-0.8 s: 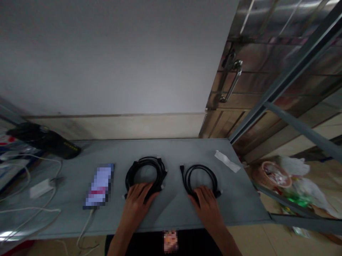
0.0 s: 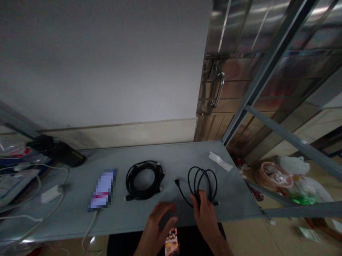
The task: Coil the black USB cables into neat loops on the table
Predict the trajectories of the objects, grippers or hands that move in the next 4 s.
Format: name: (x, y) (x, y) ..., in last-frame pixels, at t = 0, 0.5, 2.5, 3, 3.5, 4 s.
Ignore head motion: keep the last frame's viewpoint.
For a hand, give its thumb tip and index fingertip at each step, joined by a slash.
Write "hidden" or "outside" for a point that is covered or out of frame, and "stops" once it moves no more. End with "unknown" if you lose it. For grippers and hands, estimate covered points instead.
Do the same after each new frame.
black USB cable: (200, 187) (189, 200) (178, 204) (175, 206) (176, 202) (144, 188)
left hand: (175, 217)/(177, 208) (179, 205)/(180, 202) (165, 187)/(173, 184) (168, 189)/(175, 184) (161, 193)/(175, 197) (135, 185)/(132, 187)
right hand: (191, 197)/(193, 195) (198, 218)/(194, 206) unknown

